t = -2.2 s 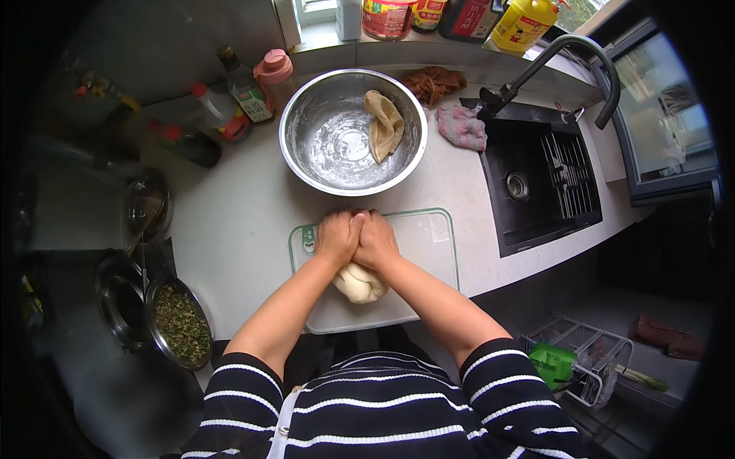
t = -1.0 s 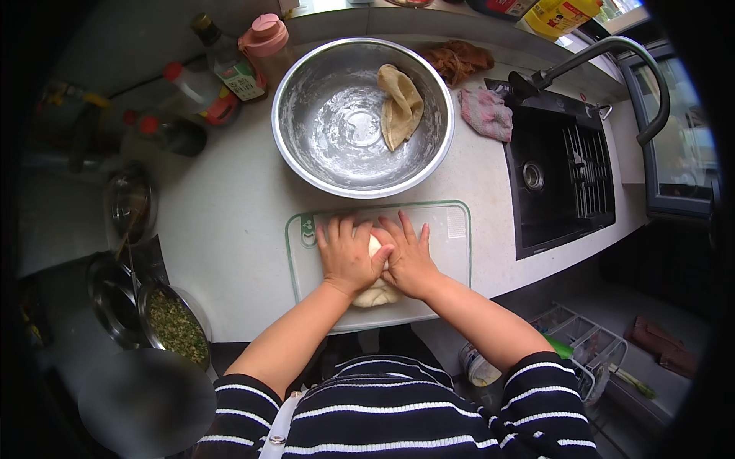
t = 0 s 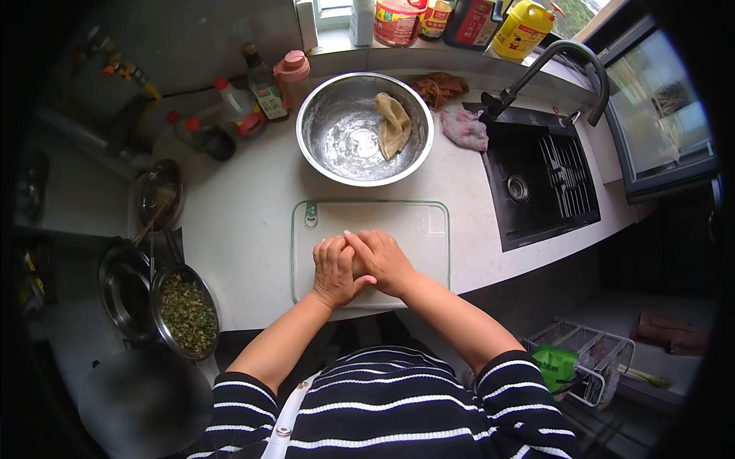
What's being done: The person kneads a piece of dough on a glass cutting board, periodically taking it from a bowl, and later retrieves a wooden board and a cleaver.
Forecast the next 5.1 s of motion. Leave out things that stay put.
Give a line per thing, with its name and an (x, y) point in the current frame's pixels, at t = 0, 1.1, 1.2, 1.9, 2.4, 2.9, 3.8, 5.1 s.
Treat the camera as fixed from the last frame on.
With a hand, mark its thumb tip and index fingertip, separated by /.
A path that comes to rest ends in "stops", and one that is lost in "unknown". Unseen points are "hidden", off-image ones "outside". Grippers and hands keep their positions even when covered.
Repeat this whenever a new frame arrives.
pale dough ball: (358, 266) (361, 250) (361, 247) (353, 250) (355, 250) (354, 243) (383, 261) (364, 247)
left hand: (376, 278)/(355, 242) (365, 213)/(350, 216) (360, 198)/(346, 216) (366, 250)/(343, 219) (362, 282)/(345, 254) (283, 206)/(300, 200) (374, 299)/(380, 274) (384, 263)/(354, 232)
right hand: (358, 263)/(348, 233) (352, 235)/(358, 225) (345, 232)/(358, 225) (351, 274)/(355, 230) (357, 279)/(351, 257) (396, 194)/(387, 185) (399, 208)/(397, 210) (360, 260)/(356, 240)

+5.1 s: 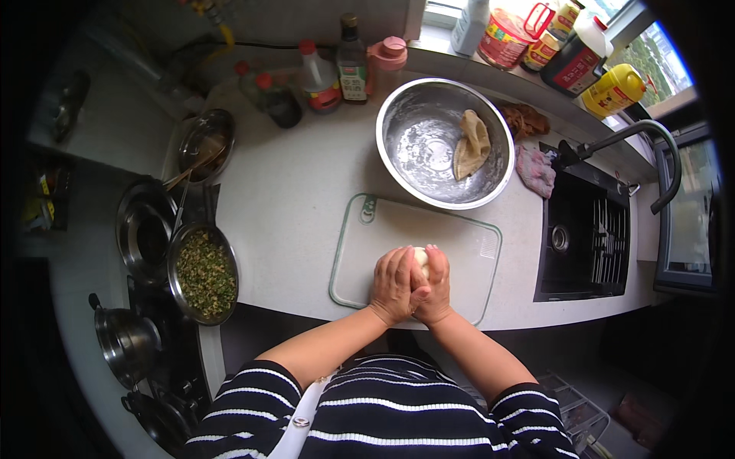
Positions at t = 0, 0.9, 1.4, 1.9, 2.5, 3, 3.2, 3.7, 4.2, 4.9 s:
pale dough ball: (416, 270) (415, 267) (415, 293) (421, 268) (412, 269) (420, 289) (420, 289) (416, 290) (426, 267) (425, 264)
left hand: (429, 290)/(409, 250) (403, 232)/(407, 212) (416, 267)/(407, 247) (431, 274)/(413, 238) (431, 240)/(416, 226) (410, 289)/(416, 267) (411, 302)/(423, 280) (419, 279)/(413, 254) (415, 276)/(411, 253) (425, 290)/(418, 249)
right hand: (404, 277)/(408, 258) (404, 277)/(438, 217) (396, 308)/(422, 260) (409, 285)/(421, 249) (412, 250)/(422, 223) (414, 307)/(429, 254) (419, 302)/(423, 264) (407, 317)/(425, 271) (412, 280)/(418, 258) (402, 310)/(423, 258)

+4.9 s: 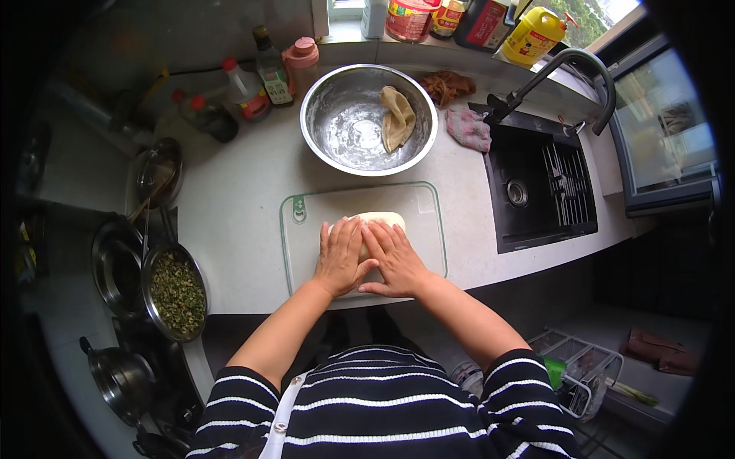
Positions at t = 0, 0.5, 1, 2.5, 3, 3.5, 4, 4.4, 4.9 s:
pale dough ball: (370, 233) (363, 239) (363, 237) (362, 239) (364, 237) (372, 241) (368, 234) (374, 248) (363, 242)
left hand: (377, 260)/(361, 222) (362, 264)/(345, 228) (357, 239)/(342, 208) (290, 224)/(304, 220) (332, 231)/(315, 220) (369, 261)/(341, 228) (367, 284)/(376, 261) (377, 272)/(351, 228) (325, 222)/(332, 222)
right hand: (360, 284)/(366, 228) (365, 268)/(376, 226) (364, 233)/(362, 204) (386, 248)/(388, 224) (398, 213)/(395, 203) (408, 222)/(396, 230) (412, 210)/(402, 212) (397, 223)/(399, 217) (350, 241)/(362, 202)

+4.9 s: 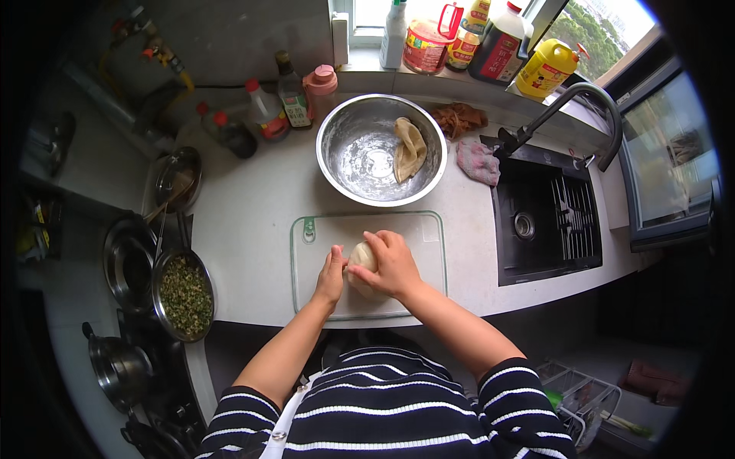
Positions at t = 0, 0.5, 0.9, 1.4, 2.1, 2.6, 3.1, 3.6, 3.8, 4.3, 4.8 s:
beige cloth: (409, 148) (409, 148) (409, 148) (409, 148) (407, 147) (401, 156) (542, 214) (538, 203) (533, 201) (528, 205) (530, 199)
left hand: (333, 245)/(340, 245) (385, 258)/(367, 240) (376, 218)/(362, 222) (325, 219)/(336, 218) (334, 222)/(358, 230) (340, 215)/(355, 210) (526, 187)/(527, 183) (501, 143)/(497, 143) (496, 135)/(486, 129) (503, 138)/(490, 134) (489, 140)/(490, 130)
right hand: (355, 265)/(369, 230) (366, 272)/(365, 248) (361, 248)/(367, 234) (396, 250)/(399, 226) (410, 162)/(407, 136) (405, 163)/(406, 154) (547, 210)/(545, 201) (553, 191)/(543, 190) (547, 190)/(537, 187) (545, 191)/(534, 191) (547, 187)/(537, 185)

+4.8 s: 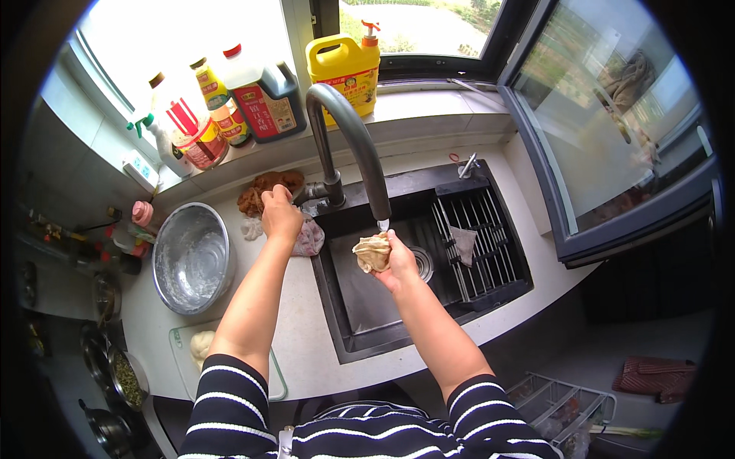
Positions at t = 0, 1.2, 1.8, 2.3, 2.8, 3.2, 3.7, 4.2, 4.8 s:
beige cloth: (372, 252) (403, 273) (386, 277) (381, 280) (390, 276) (393, 280) (374, 250) (210, 288) (222, 248)
left hand: (292, 207)/(288, 196) (338, 261)/(342, 258) (333, 273)/(361, 274) (363, 260)/(376, 262) (375, 254)/(385, 271) (377, 260)/(382, 260) (309, 287)/(318, 278) (176, 282)/(189, 283) (152, 294)/(170, 287)
right hand: (392, 231)/(376, 234) (402, 251)/(397, 254) (391, 247)/(374, 264) (388, 265)/(405, 238) (387, 277)/(388, 255) (386, 285)/(388, 274) (386, 259)/(388, 253) (211, 284)/(209, 276) (217, 256)/(224, 233)

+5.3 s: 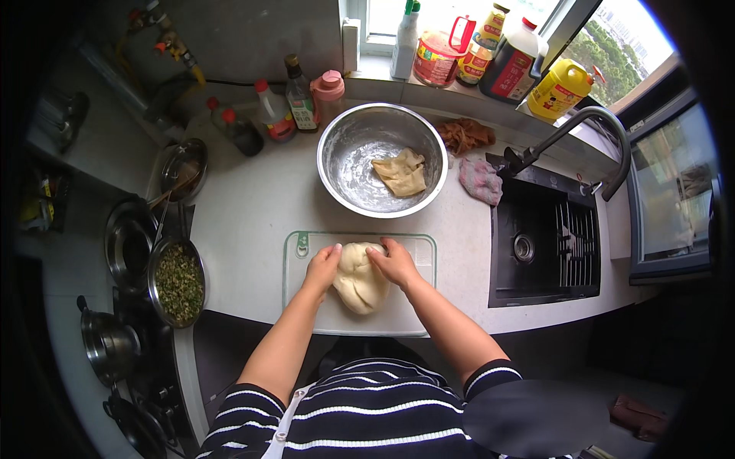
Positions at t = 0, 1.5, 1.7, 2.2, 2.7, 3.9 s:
pale dough ball: (361, 278) (368, 291) (367, 278) (369, 306) (376, 287) (362, 284)
left hand: (337, 243)/(338, 246) (364, 249)/(363, 249) (365, 240)/(364, 245) (382, 324)/(372, 289) (385, 250)/(370, 233) (369, 300)/(358, 262)
right hand: (370, 248)/(383, 238) (370, 248)/(374, 245) (383, 234)/(381, 238) (367, 337)/(370, 299) (374, 277)/(384, 247) (360, 309)/(371, 268)

